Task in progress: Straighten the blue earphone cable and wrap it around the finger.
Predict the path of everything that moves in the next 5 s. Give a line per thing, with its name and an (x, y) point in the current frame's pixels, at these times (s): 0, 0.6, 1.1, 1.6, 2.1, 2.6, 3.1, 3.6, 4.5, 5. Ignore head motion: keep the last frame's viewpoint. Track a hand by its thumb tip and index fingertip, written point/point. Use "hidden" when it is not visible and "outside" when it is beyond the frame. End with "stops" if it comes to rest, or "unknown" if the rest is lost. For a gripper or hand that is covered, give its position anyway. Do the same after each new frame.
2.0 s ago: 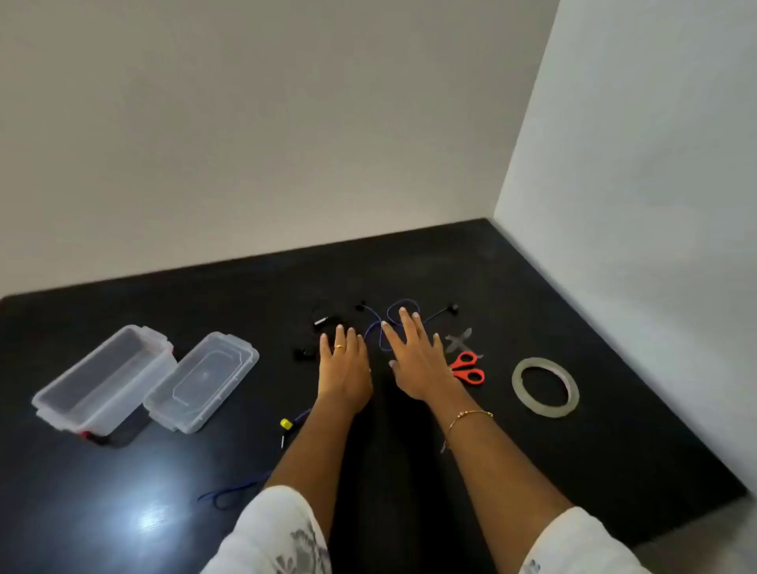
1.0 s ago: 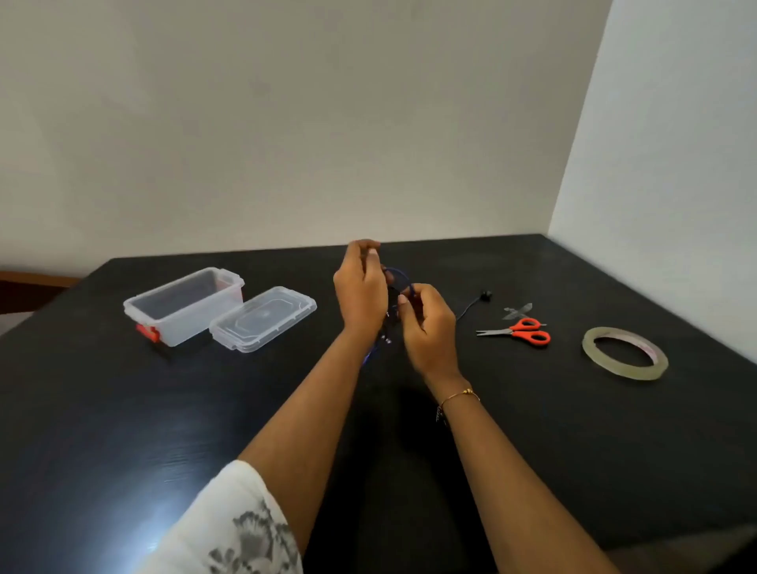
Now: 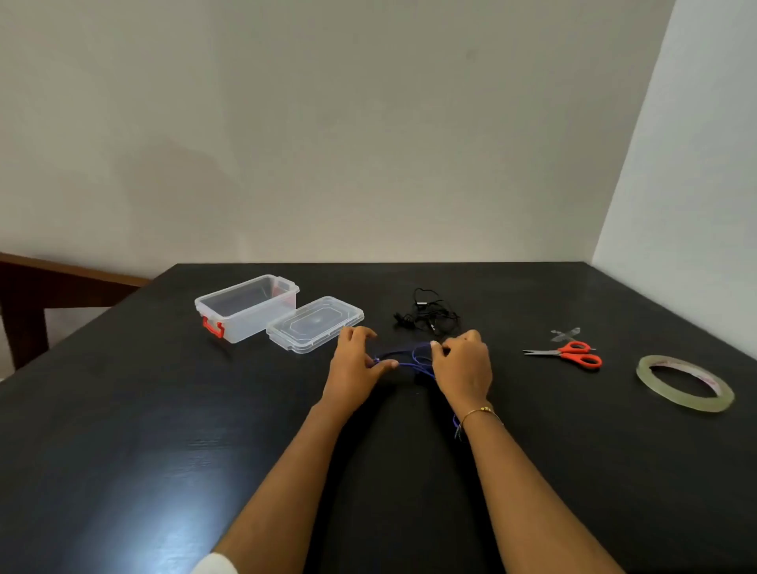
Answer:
blue earphone cable: (412, 359) (388, 357) (407, 342) (407, 339) (412, 302) (427, 327) (425, 339) (419, 365) stops
left hand: (396, 360)/(378, 337) (367, 302)/(367, 304) (367, 296)/(374, 301) (406, 343)/(397, 317) (339, 296)/(353, 293) (366, 332)/(389, 334) (403, 309)/(411, 297) (417, 328)/(425, 332) (387, 300)/(395, 301) (358, 305)/(351, 328)
right hand: (435, 337)/(444, 347) (382, 306)/(372, 300) (411, 312)/(405, 306) (437, 287)/(434, 285) (476, 288)/(473, 285) (492, 281)/(488, 279) (455, 281)/(451, 278) (465, 279)/(465, 279) (431, 289)/(419, 285) (436, 297)/(430, 287)

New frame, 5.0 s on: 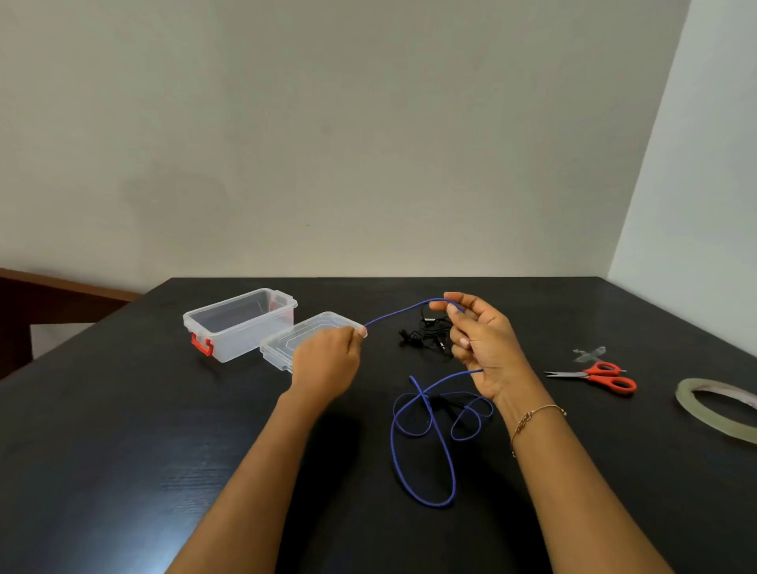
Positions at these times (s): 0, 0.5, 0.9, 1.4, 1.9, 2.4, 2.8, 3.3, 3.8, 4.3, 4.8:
blue earphone cable: (432, 386) (433, 374) (427, 388) (389, 383) (377, 377) (407, 364) (398, 362) (407, 350) (397, 343) (333, 357) (380, 330)
left hand: (360, 320)/(352, 346) (330, 321)/(332, 329) (349, 329)/(344, 301) (324, 399)/(323, 387) (295, 377)/(292, 356) (388, 342)/(374, 350) (336, 360)/(330, 356) (398, 347)/(396, 346) (338, 351)/(330, 358) (416, 352)/(406, 344) (353, 330)/(347, 343)
right hand: (448, 310)/(441, 299) (449, 310)/(436, 300) (409, 326)/(395, 325) (395, 369)/(401, 372) (420, 360)/(403, 354) (438, 347)/(420, 345) (462, 347)/(450, 351) (418, 350)/(416, 347) (473, 325)/(473, 330) (420, 346)/(412, 340) (461, 338)/(451, 332)

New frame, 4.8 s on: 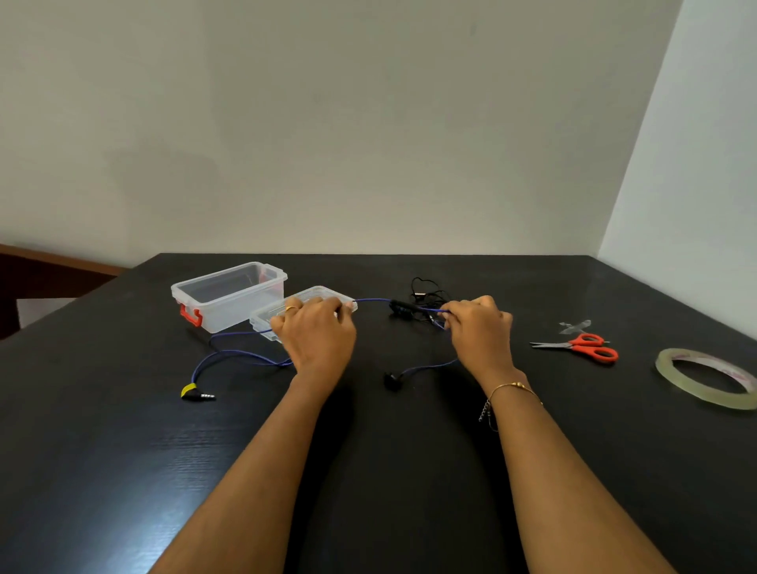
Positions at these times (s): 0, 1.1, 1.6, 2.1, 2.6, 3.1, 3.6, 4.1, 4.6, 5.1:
blue earphone cable: (369, 301) (365, 291) (363, 287) (363, 291) (357, 288) (367, 303) (364, 312) (361, 299) (385, 320) (379, 329)
left hand: (342, 300)/(336, 313) (337, 298)/(347, 301) (333, 290)/(344, 298) (343, 297)/(349, 301) (333, 298)/(339, 302) (336, 305)/(348, 325) (343, 303)/(355, 327) (333, 297)/(347, 318) (361, 305)/(360, 332) (356, 312)/(360, 332)
right hand: (449, 308)/(440, 303) (487, 298)/(461, 294) (497, 316)/(495, 301) (504, 303)/(496, 321) (455, 389)/(448, 374) (492, 299)/(490, 290) (468, 291)/(467, 286) (460, 326)/(450, 324) (533, 327)/(527, 339) (497, 330)/(475, 317)

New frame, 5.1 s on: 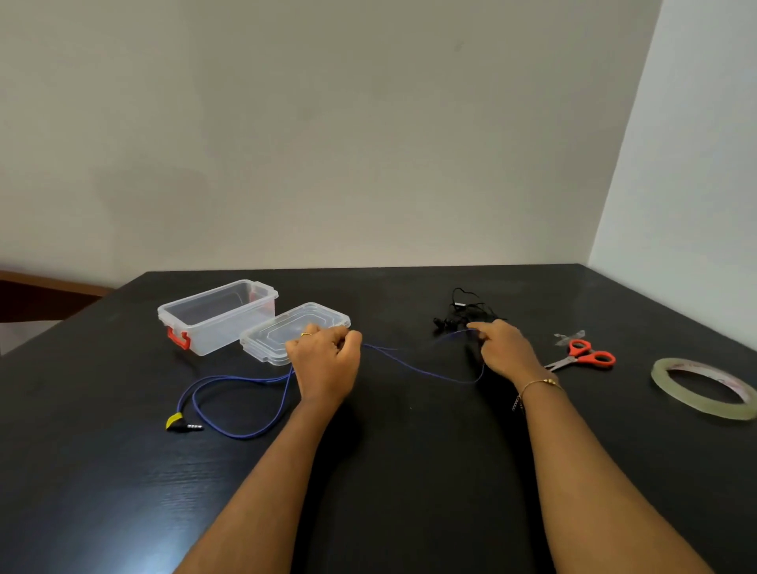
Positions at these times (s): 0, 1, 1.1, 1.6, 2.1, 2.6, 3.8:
left hand: (349, 331)/(353, 351) (330, 330)/(343, 349) stops
right hand: (491, 343)/(468, 330) (555, 292)/(552, 320) (537, 301)/(543, 325) (475, 369)/(497, 380) (473, 372)/(483, 375) (480, 329)/(477, 329) (412, 366)/(421, 367)

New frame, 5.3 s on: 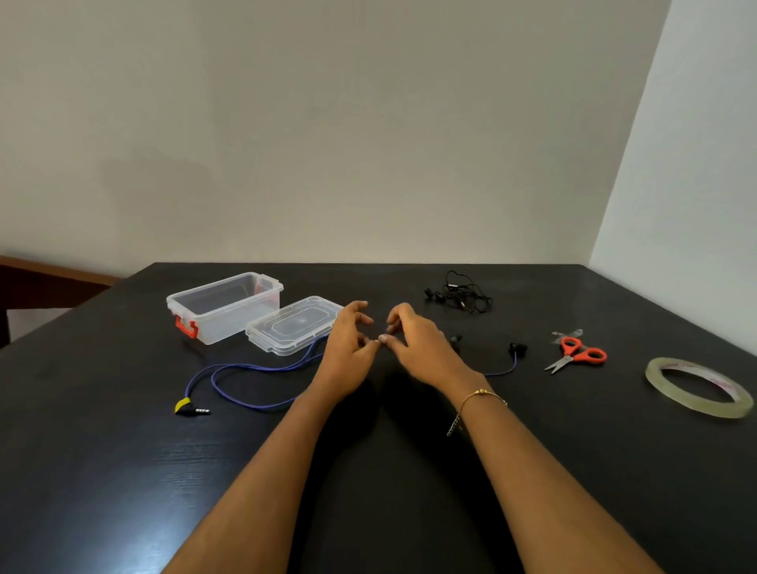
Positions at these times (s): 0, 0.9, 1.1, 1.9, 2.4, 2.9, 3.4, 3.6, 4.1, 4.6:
blue earphone cable: (361, 343) (372, 367) (383, 383) (389, 313) (396, 312) (405, 295) (392, 337) (380, 346) (400, 339) (446, 335)
left hand: (378, 338)/(369, 303) (332, 330)/(350, 335) (335, 335)/(353, 343) (366, 337)/(365, 351) (401, 355)/(405, 333) (359, 308)/(373, 318) (329, 310)/(309, 299) (332, 307)/(328, 303) (340, 296)/(339, 272) (356, 289)/(381, 279)
right hand: (379, 338)/(383, 327) (418, 340)/(413, 337) (450, 331)/(445, 320) (439, 289)/(424, 294) (430, 289)/(418, 293) (462, 297)/(459, 295) (408, 304)/(414, 330) (385, 344)/(400, 347) (426, 349)/(448, 369) (370, 332)/(370, 331)

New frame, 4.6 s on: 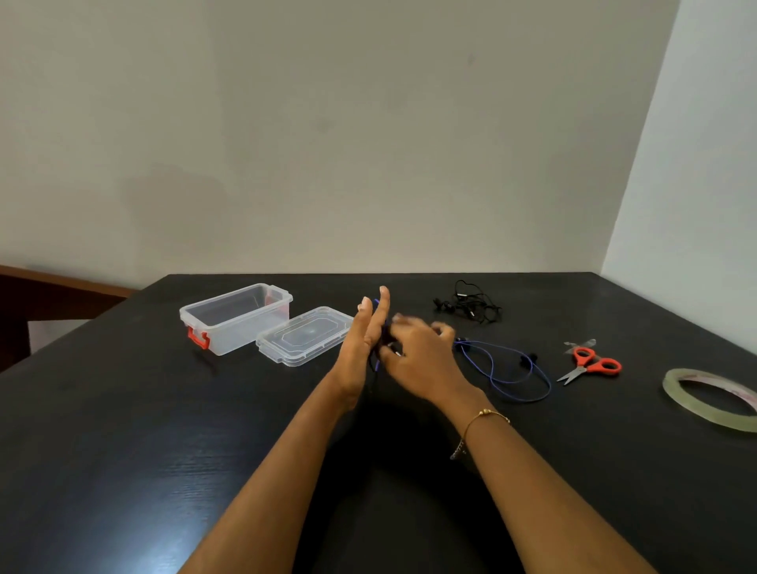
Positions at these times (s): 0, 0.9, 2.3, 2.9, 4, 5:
blue earphone cable: (455, 346) (413, 300) (439, 395) (444, 367) (405, 351) (390, 364)
left hand: (365, 301)/(389, 290) (364, 301)/(361, 322) (371, 322)/(393, 317) (399, 321)/(411, 349) (364, 306)/(377, 316) (304, 291)/(316, 284)
right hand: (379, 343)/(379, 342) (428, 296)/(427, 305) (387, 351)/(382, 348) (425, 304)/(417, 294) (394, 356)/(384, 350) (388, 365)/(370, 362)

